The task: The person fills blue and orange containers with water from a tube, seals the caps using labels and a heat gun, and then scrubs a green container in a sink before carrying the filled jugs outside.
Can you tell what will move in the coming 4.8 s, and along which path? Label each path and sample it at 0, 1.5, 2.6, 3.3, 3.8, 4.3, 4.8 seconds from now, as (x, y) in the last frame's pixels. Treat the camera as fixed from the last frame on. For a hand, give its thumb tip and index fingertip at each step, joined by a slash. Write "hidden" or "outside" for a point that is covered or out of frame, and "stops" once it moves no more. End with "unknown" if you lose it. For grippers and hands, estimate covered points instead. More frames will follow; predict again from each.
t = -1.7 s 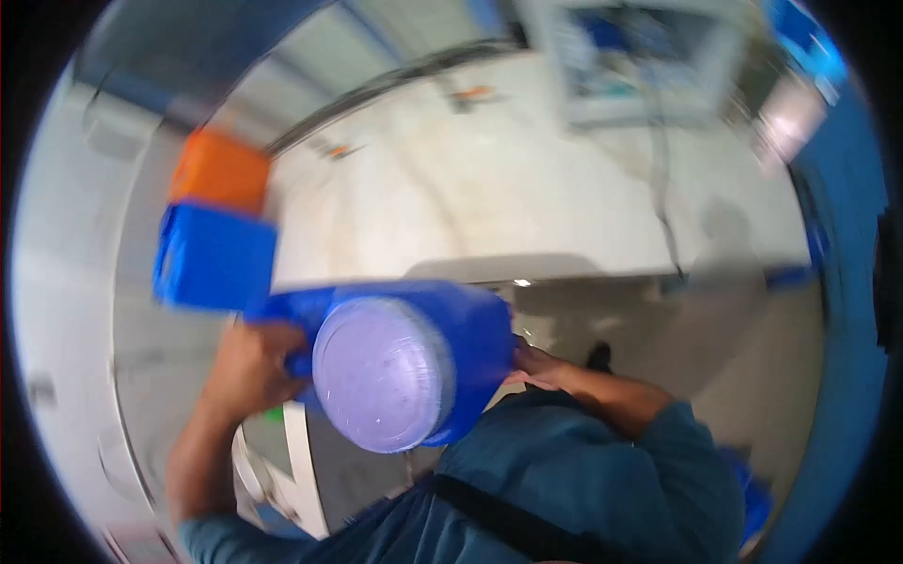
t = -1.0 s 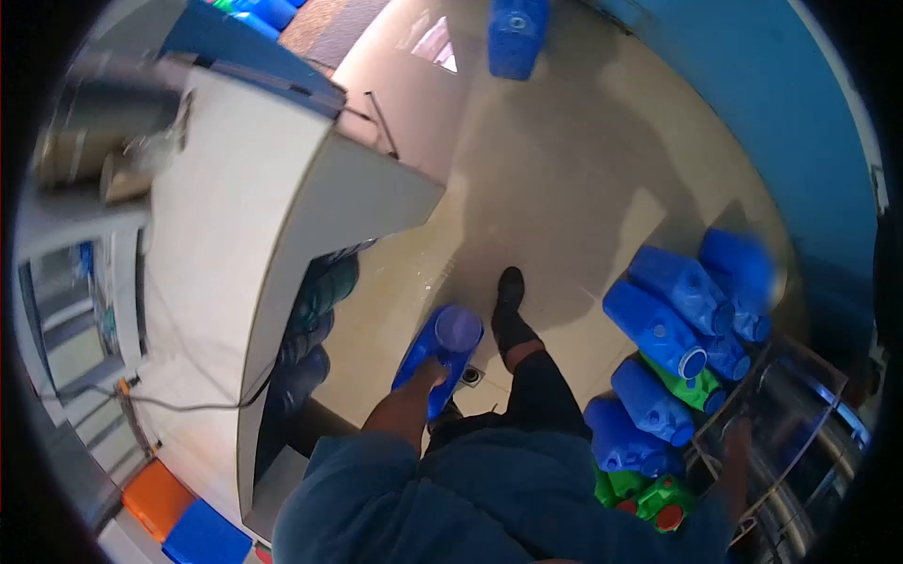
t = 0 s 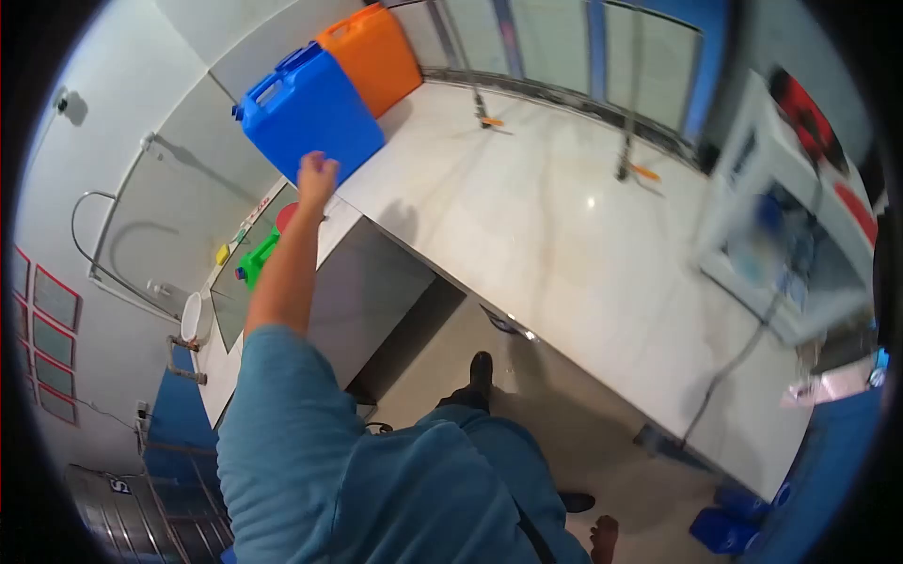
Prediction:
light blue jug marked M: hidden (322, 98) (537, 136) (580, 111) (592, 136) (608, 148) (616, 144)
round blue lid: hidden (374, 73) (649, 254) (671, 205) (656, 251) (672, 313) (668, 318)
left hand: (334, 167)/(322, 162) (336, 93)/(325, 89) (634, 253)/(642, 237) outside/(577, 8) (593, 7)/(603, 29) (594, 4)/(597, 36) (593, 40)/(620, 17)
right hand: (596, 519)/(595, 521) (521, 217)/(531, 222) (641, 259)/(681, 230) (670, 191)/(682, 189) (659, 266)/(673, 231) (652, 325)/(671, 296) (648, 165)/(647, 152)

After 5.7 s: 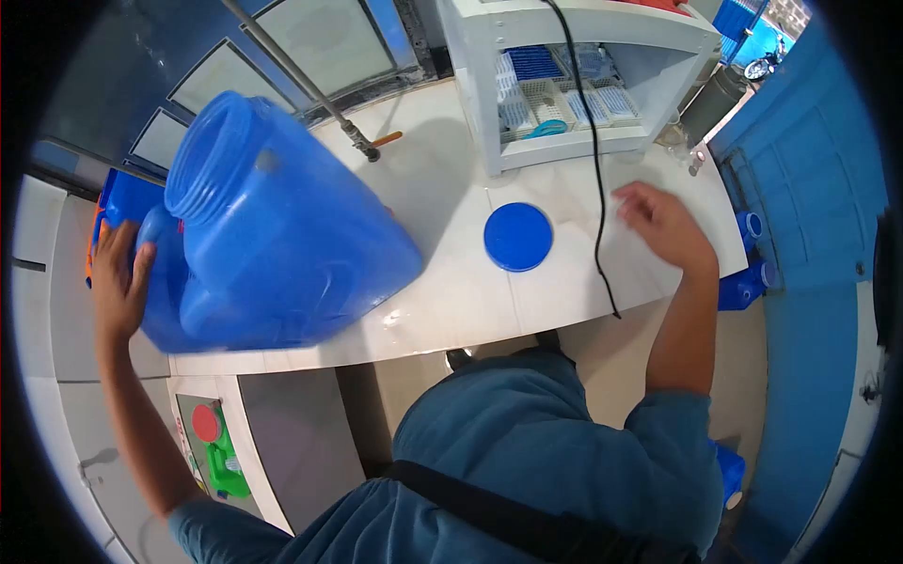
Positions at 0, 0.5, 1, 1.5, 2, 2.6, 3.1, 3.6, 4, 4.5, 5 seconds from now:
light blue jug marked M: (275, 240) (355, 290) (344, 253) (319, 257) stops
printed plastic cap seal: hidden hidden hidden (642, 200) (566, 190) (526, 214) (510, 231) (494, 227) (390, 281) (204, 307) (212, 284)
left hand: (146, 245)/(132, 226) (208, 358)/(178, 295) (182, 174)/(170, 169) (299, 219)/(182, 199) (370, 266)/(243, 264) (518, 241)/(501, 185) (513, 239)/(482, 203) (477, 240)/(459, 236) (373, 289)/(354, 274) (190, 332)/(178, 314) (195, 301)/(192, 287)
right hand: (617, 213)/(610, 200) (584, 60)/(584, 47) (619, 68)/(614, 52) (640, 203)/(635, 198) (574, 196)/(567, 176) (546, 232)/(537, 227) (537, 232)/(533, 216) (522, 236)/(515, 240) (426, 287)/(420, 284) outside outside

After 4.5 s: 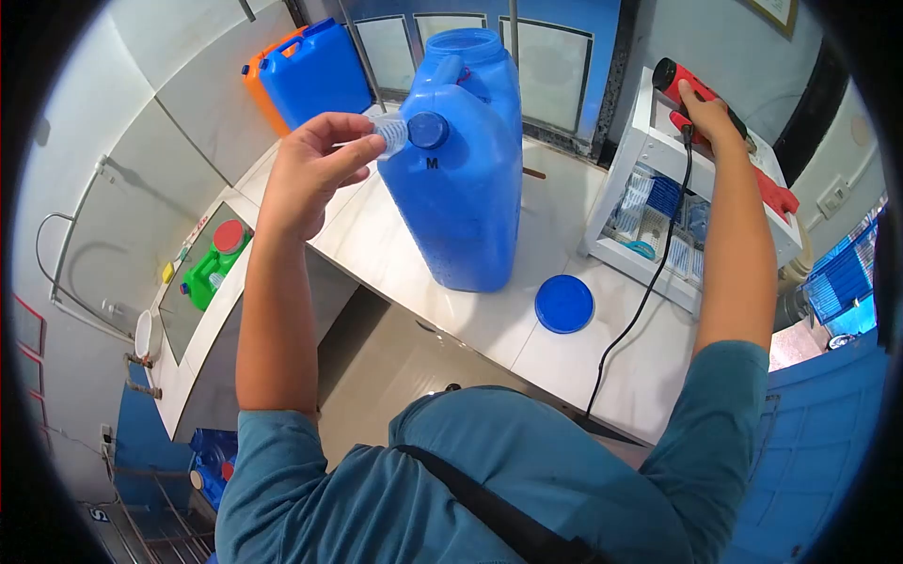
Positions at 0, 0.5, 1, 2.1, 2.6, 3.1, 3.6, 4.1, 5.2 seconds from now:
printed plastic cap seal: (388, 134) (405, 130) (432, 127) (442, 130) (447, 134) (442, 126) (443, 126) (445, 127) (439, 133)
red and black heat gun: (691, 96) (728, 64) (759, 154) (677, 249) (677, 243) (671, 250) (672, 245) (682, 261) (639, 247)
left hand: (372, 134)/(366, 124) (391, 125)/(389, 121) (428, 135)/(409, 115) (447, 149)/(436, 102) (434, 151)/(434, 124) (439, 152)/(413, 113) (435, 149)/(415, 117) (445, 151)/(418, 118) (375, 119)/(397, 82)
right hand: (681, 79)/(706, 102) (730, 74)/(721, 81) (749, 228)/(732, 167) (678, 331)/(667, 254) (677, 325)/(666, 258) (669, 328)/(652, 270) (671, 318)/(652, 263) (681, 330)/(671, 276) (641, 331)/(627, 268)

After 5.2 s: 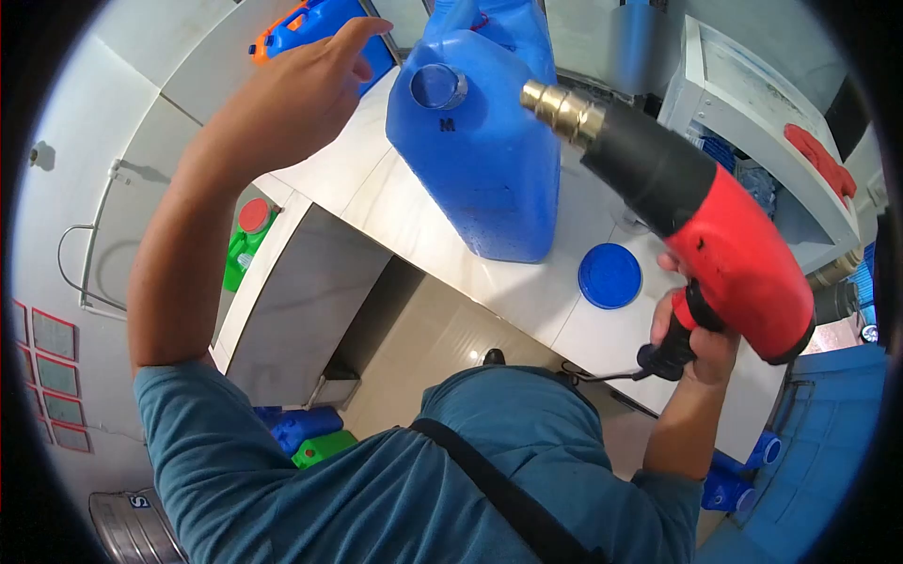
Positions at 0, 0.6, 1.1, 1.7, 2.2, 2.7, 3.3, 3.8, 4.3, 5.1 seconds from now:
light blue jug marked M: (480, 134) (480, 134) (457, 123) (362, 115) (372, 107) (378, 101) (391, 113) (388, 110) (417, 112) (426, 121)
printed plastic cap seal: (449, 87) (453, 91) (471, 93) (458, 109) (466, 108) (474, 107) (515, 74) (445, 131) (450, 130) (465, 37)
red and black heat gun: (705, 233) (847, 140) (727, 55) (585, 19) (585, 19) (585, 19) (750, 80) (825, 121) (778, 255) (800, 75)
left hand: (365, 80)/(387, 33) (440, 115)/(435, 73) (462, 146)/(436, 45) (451, 189)/(381, 74) (446, 209)/(388, 69) (449, 209)/(389, 63) (465, 173)/(476, 27) (334, 150)/(442, 32) (368, 123)/(442, 27) (351, 67)/(386, 27)
right hand: (699, 340)/(687, 253) (834, 159)/(817, 139) (717, 59)/(723, 18) (429, 144)/(437, 114) (472, 146)/(458, 96) (508, 37)/(562, 16) (757, 110)/(773, 106) (825, 170)/(802, 124) (814, 341)/(784, 271) (788, 84)/(796, 99)

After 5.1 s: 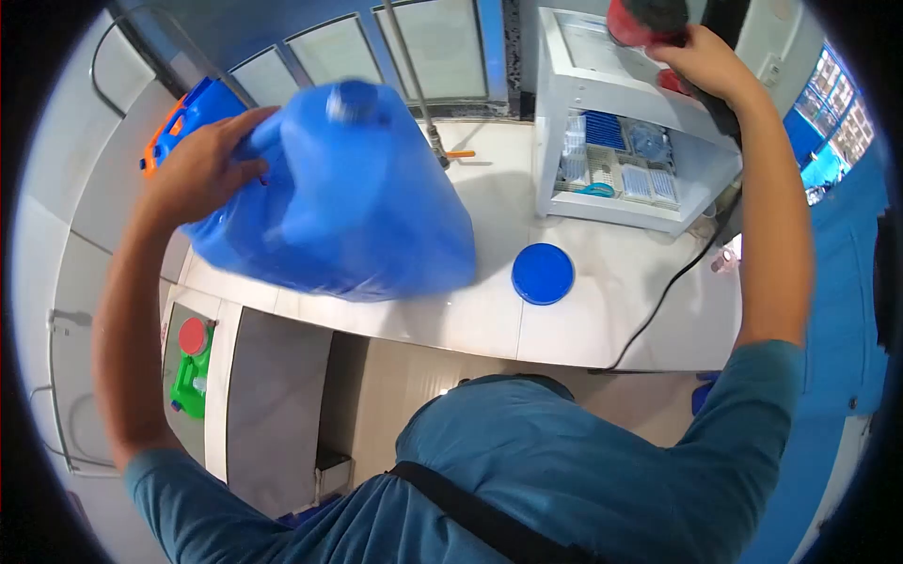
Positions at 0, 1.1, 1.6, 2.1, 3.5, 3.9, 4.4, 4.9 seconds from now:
light blue jug marked M: (339, 204) (269, 205) (259, 158) (241, 168) (394, 167) (409, 153) (394, 160) (394, 160)
round blue lid: (542, 274) (567, 311) (584, 367) (592, 332) (539, 242) (550, 272) (555, 279) (555, 279)
printed plastic cap seal: (346, 106) (304, 146) (378, 118) (345, 105) hidden hidden (347, 40) (347, 40)
red and black heat gun: (663, 31) (633, 62) stops
orange jug: (158, 145) (158, 145) (158, 145) (158, 145) (158, 145) (158, 145) (158, 145) (122, 180)
left hand: (251, 168)/(272, 118) (375, 164)/(367, 158) (381, 151)/(371, 142) (371, 147)/(357, 138) (352, 38)/(359, 55) (313, 49)/(317, 83) (147, 164)/(145, 163) (145, 164)/(143, 158)
right hand: (652, 43)/(662, 52) (559, 341)/(576, 301) (575, 395)/(600, 356) (586, 364)/(608, 323) (543, 265)/(542, 225) (538, 307)/(546, 270) (447, 388)/(461, 386) (458, 452)/(472, 463)

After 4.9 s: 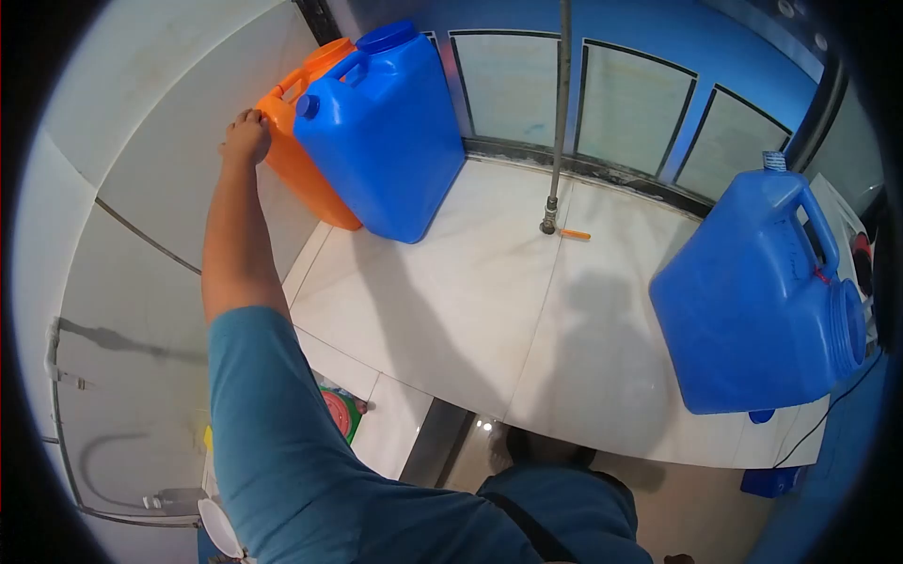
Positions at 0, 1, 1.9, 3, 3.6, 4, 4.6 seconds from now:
orange jug: (303, 148) (271, 212) (574, 428) (734, 409) stops
printed plastic cap seal: hidden hidden hidden (836, 341) (805, 452) (820, 416) (808, 427)
left hand: (263, 123)/(258, 111) (213, 219)/(219, 213) (447, 506)/(395, 418) unknown
right hand: (668, 543)/(667, 549) (689, 536)/(684, 545) (823, 296)/(823, 291) (832, 351)/(832, 347) (813, 448)/(823, 443) (814, 434)/(817, 428) (813, 430)/(807, 430)

